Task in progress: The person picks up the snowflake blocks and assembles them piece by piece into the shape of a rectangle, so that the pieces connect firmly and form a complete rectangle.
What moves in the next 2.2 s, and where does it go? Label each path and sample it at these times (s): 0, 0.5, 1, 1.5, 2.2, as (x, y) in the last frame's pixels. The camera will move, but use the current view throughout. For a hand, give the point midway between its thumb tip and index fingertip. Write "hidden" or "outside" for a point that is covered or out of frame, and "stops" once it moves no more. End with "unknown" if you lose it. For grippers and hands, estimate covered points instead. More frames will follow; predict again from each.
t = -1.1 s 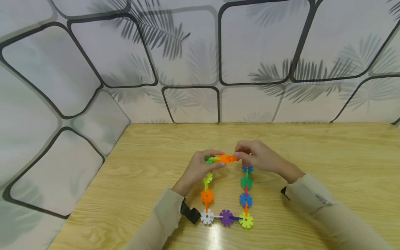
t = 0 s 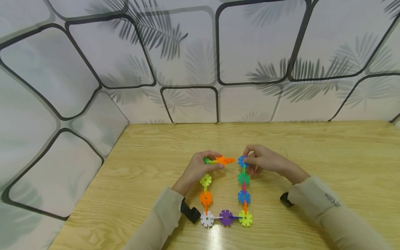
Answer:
multicolored snowflake block rectangle: (226, 190) (226, 190) (226, 190) (227, 189) (244, 170)
left hand: (223, 161) (223, 161) (223, 161) (224, 158) (223, 150)
right hand: (243, 160) (240, 161) (238, 160) (238, 157) (262, 144)

